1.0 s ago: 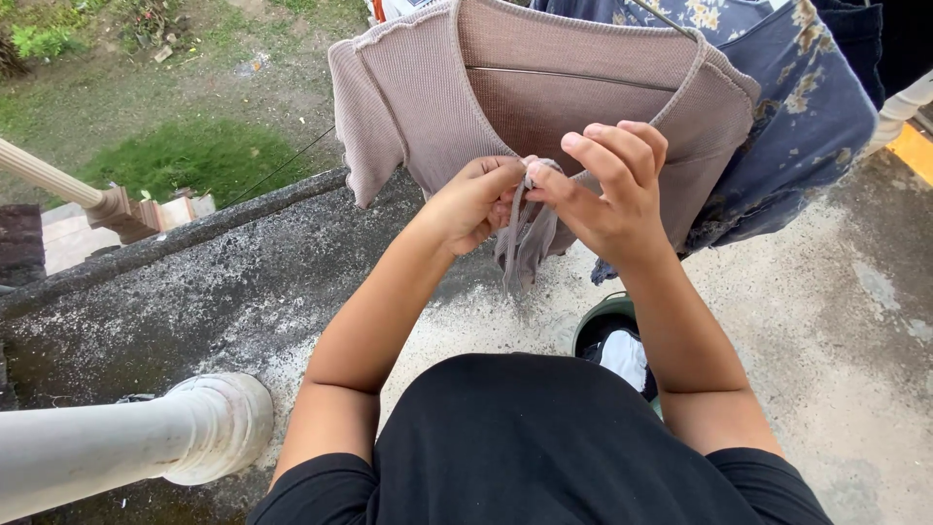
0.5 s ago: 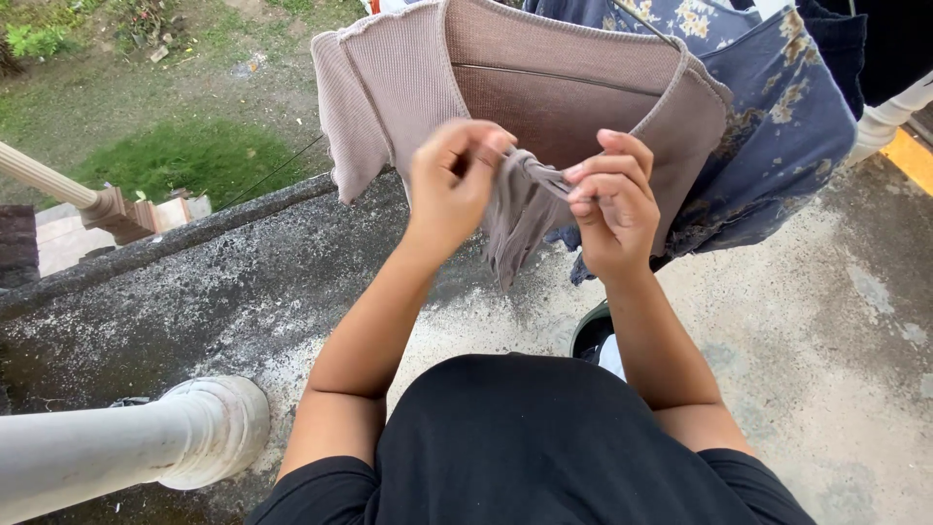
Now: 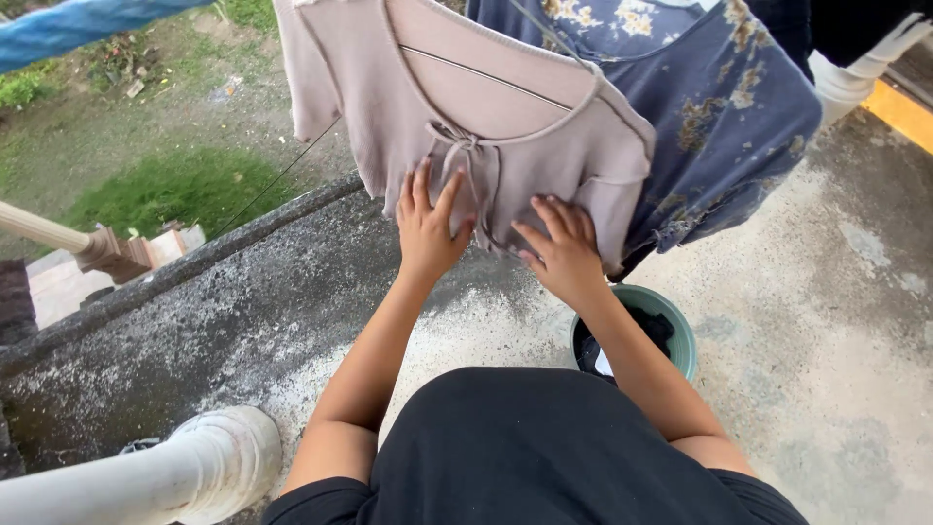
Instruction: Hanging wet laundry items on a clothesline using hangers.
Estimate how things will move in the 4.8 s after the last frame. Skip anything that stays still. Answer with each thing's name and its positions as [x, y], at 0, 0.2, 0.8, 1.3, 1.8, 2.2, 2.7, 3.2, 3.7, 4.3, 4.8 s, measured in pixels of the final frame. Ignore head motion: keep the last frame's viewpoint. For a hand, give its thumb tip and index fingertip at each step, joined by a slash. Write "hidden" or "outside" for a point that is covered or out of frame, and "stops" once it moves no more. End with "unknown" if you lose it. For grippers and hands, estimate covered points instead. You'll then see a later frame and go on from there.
black shorts with white pockets: [602, 362] [602, 362] [602, 362] [602, 362] [618, 369] [711, 322] outside outside outside outside outside
left hand: [468, 215]/[455, 169] [470, 277]/[465, 239] [582, 377]/[584, 350] [597, 371]/[586, 358] [606, 378]/[598, 376] [685, 338]/[677, 320] outside outside outside outside outside
right hand: [523, 254]/[519, 225] [555, 309]/[550, 283] [671, 436]/[668, 420] [660, 394]/[665, 381] [634, 372]/[639, 371] [712, 379]/[721, 366] outside outside outside outside outside

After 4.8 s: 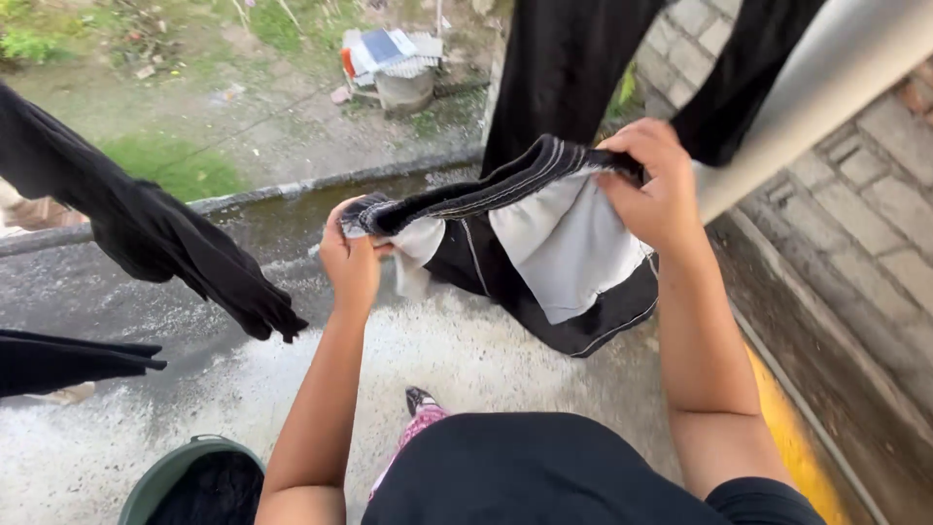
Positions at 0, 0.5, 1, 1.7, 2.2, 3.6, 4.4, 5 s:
black shorts with white pockets: [518, 238] [451, 30] outside outside outside hidden hidden hidden
left hand: [364, 219]/[367, 199] [258, 10]/outside outside [353, 97]/[312, 53] [384, 364]/[351, 351] outside outside outside
right hand: [602, 176]/[607, 151] outside outside [515, 49]/[523, 12] [427, 331]/[399, 312] outside outside outside

